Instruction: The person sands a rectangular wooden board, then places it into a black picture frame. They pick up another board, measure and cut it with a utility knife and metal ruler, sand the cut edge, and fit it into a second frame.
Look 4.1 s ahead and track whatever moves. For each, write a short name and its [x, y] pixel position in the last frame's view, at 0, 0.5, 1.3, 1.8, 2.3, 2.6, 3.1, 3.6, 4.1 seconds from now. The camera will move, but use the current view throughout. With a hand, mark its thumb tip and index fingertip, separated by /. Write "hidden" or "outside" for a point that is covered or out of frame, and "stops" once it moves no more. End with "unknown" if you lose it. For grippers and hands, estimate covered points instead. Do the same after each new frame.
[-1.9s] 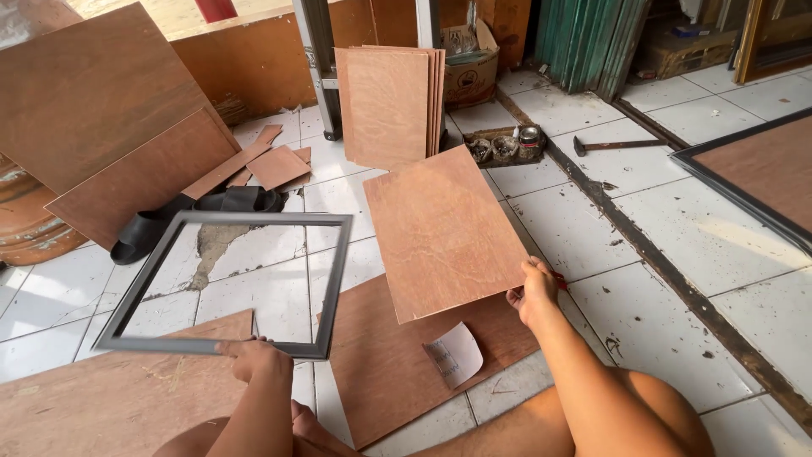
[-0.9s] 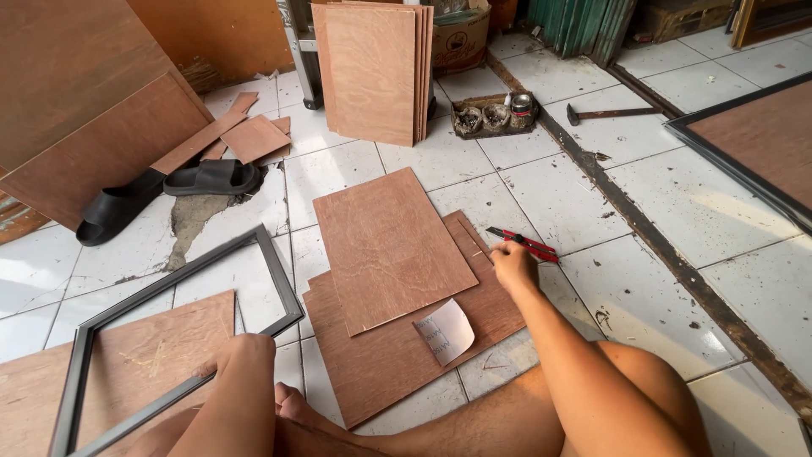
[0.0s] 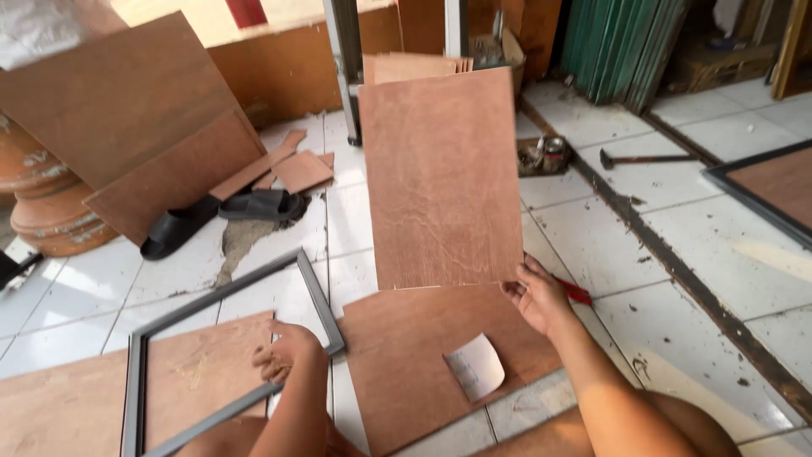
small rectangular plywood board: [443, 182] [393, 149] [378, 217] [425, 196] [444, 226] [435, 239] [425, 234] [427, 233] [457, 218]
left hand: [268, 322]/[260, 354] [439, 283]/[410, 226] [411, 283]/[416, 303] [333, 268]/[343, 263] [360, 294]/[325, 291] [375, 287]/[376, 286] [364, 284]/[376, 293] [332, 288]/[371, 284] [313, 309]/[342, 292]
right hand: [518, 262]/[518, 255] [459, 283]/[444, 262] [482, 266]/[480, 256] [529, 239]/[531, 236] [486, 282]/[487, 257] [495, 273]/[505, 251] [495, 282]/[504, 261] [502, 277]/[509, 263] [524, 267]/[538, 256]

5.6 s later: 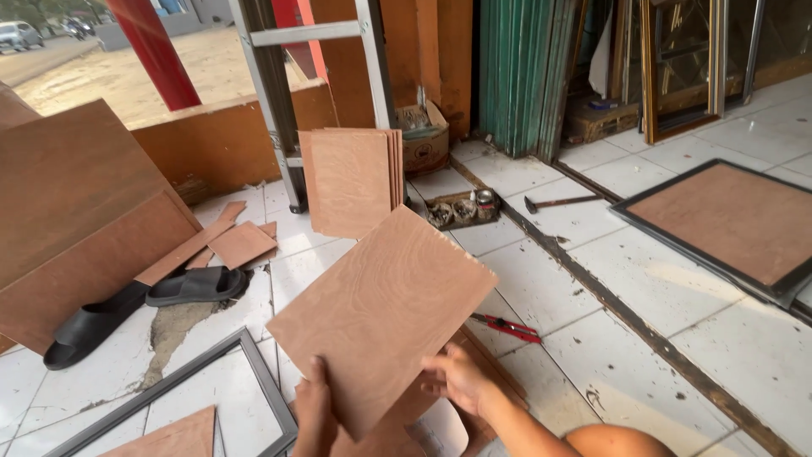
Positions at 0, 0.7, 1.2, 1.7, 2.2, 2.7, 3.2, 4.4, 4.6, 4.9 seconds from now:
small rectangular plywood board: [383, 320] [381, 345] [354, 348] [346, 348] [359, 343] [367, 338] [347, 339] stops
darker notched plywood board: [425, 409] [425, 409] [407, 416] [361, 445] [345, 446] [357, 425] stops
red utility knife: [509, 328] [509, 328] [509, 328] [509, 328] [509, 328] [492, 317] [449, 333] [409, 374] [402, 382] [464, 403]
left hand: [314, 362]/[322, 371] [402, 394]/[391, 353] [398, 407]/[383, 374] [398, 407]/[386, 375] [416, 393]/[400, 364] [445, 361]/[442, 335] [393, 362]/[393, 351] outside outside outside
right hand: [429, 357]/[429, 348] [448, 356]/[446, 363] [473, 370]/[478, 352] [448, 380]/[447, 364] [455, 385]/[458, 368] [494, 335]/[506, 330] [459, 350]/[465, 351] unknown

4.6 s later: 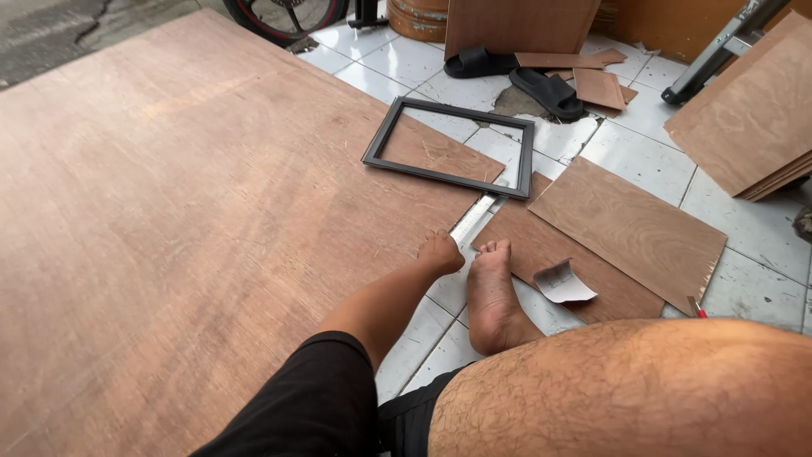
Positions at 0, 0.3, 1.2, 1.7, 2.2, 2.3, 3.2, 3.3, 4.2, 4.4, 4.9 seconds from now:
small rectangular plywood board: [631, 232] [631, 232] [631, 232] [631, 232] [663, 250] [662, 251] [620, 236] [621, 236] [643, 231] stops
red utility knife: [699, 310] [753, 371] outside outside [766, 343] [760, 336] [747, 321] stops
long metal ruler: [466, 226] [451, 208] outside [755, 272] [746, 288] [742, 296] [708, 310] stops
left hand: [454, 254]/[444, 243] [456, 214]/[444, 225] outside [705, 320]/[724, 284] [693, 336]/[698, 285] [693, 336]/[699, 286] [708, 286]/[698, 268] [715, 291]/[708, 272] [738, 286]/[733, 259] stops
right hand: [780, 360]/[775, 363] [740, 388]/[734, 395] outside [802, 370]/outside [742, 358]/[762, 353] [736, 350]/[752, 345] [717, 329]/[736, 329] [716, 329]/[735, 330] [725, 328]/[745, 322] [726, 331]/[745, 323] [722, 330]/[739, 325]

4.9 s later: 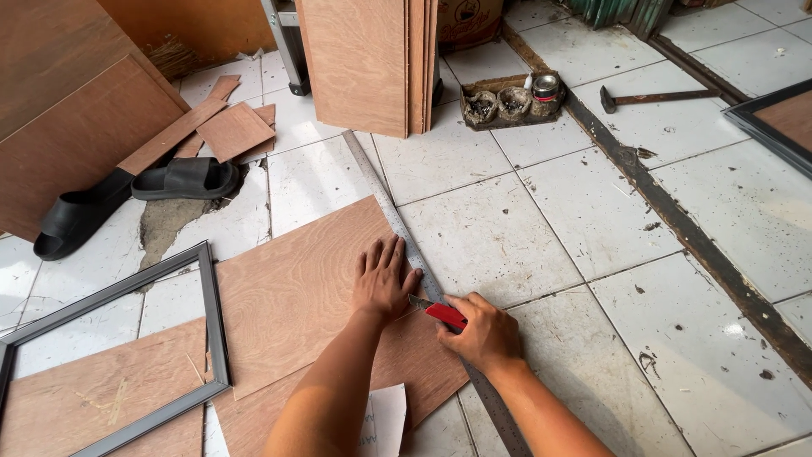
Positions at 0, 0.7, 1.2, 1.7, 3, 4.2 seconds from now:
red utility knife: [443, 315] [445, 315] [443, 313] [447, 314] [421, 234] [443, 278]
left hand: [419, 270]/[399, 239] [419, 268]/[397, 238] [420, 266]/[398, 237] [427, 278]/[401, 240] [436, 285]/[403, 250] [437, 287]/[403, 252]
right hand: [440, 324]/[448, 299] [446, 324]/[450, 301] [445, 325]/[451, 301] [446, 323]/[452, 299] [417, 241]/[429, 252] [443, 288]/[456, 299]

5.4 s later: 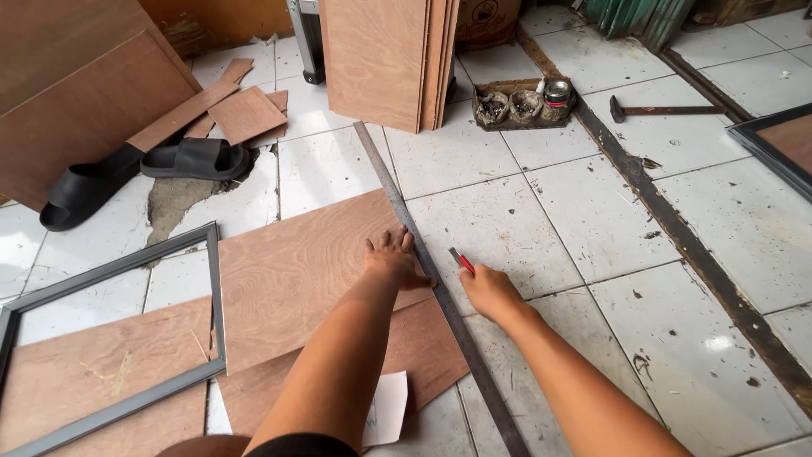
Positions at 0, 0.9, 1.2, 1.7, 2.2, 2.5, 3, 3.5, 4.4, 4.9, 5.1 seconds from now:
small rectangular plywood board: [316, 277] [316, 277] [316, 277] [316, 277] [316, 277] [327, 286] [318, 286] [333, 277] [310, 261] [332, 289] [329, 294]
piece of sandpaper: [386, 408] [386, 408] [386, 408] [386, 408] [386, 408] [386, 408] [386, 408] [425, 322] [513, 308] [512, 251] [493, 291]
red utility knife: [464, 264] [466, 311] [476, 280] [419, 222] [483, 347] [504, 346] [615, 396] stops
long metal ruler: [435, 279] [439, 291] [434, 285] [428, 268] [444, 309] [475, 342] [522, 393] stops
left hand: [436, 281]/[407, 240] [438, 283]/[410, 243] [436, 282]/[407, 240] [434, 280]/[406, 241] [435, 290]/[407, 249] [430, 333]/[420, 274] [409, 356]/[410, 312] [376, 366]/[372, 316] [382, 287]/[393, 270] [430, 304]/[412, 278] [447, 298]/[408, 294]
right hand: [460, 274]/[471, 287] [461, 316]/[477, 329] [468, 289]/[481, 303] [420, 235]/[430, 246] [476, 349]/[491, 360] [481, 370]/[509, 354] [491, 369]/[493, 324] [446, 381]/[455, 377] [544, 316]/[544, 322] [515, 339]/[526, 320] [492, 353]/[496, 305]

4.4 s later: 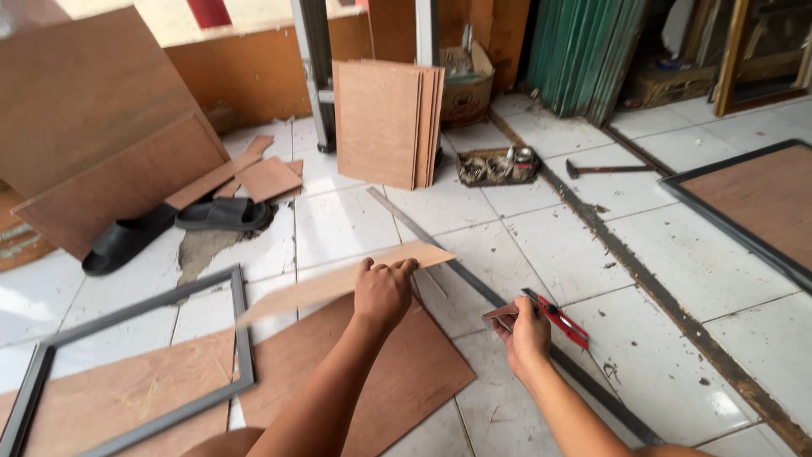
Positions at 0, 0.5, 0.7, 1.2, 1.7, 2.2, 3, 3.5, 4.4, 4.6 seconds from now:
small rectangular plywood board: [340, 279] [366, 288] [364, 290] [352, 355] [353, 353] [353, 358] [355, 366] [359, 365] [344, 305] [348, 282]
piece of sandpaper: [501, 319] [495, 265] [484, 305] [485, 287] [482, 301] [482, 292] [485, 276] [506, 248] [483, 256] [474, 315]
left hand: [401, 283]/[408, 272] [439, 271]/[427, 256] [450, 266]/[425, 263] [432, 264]/[420, 269] [432, 266]/[416, 272] [435, 279]/[420, 279] [440, 282]/[420, 286] [438, 290]/[423, 289] [423, 272]/[407, 271] [428, 295]/[403, 284]
right hand: [517, 294]/[518, 301] [494, 291]/[500, 280] [483, 321]/[483, 290] [469, 326]/[482, 288] [465, 333]/[470, 296] [470, 324]/[472, 286] [470, 324]/[476, 280] [493, 270]/[482, 240] [479, 283]/[467, 244] [475, 327]/[459, 307]

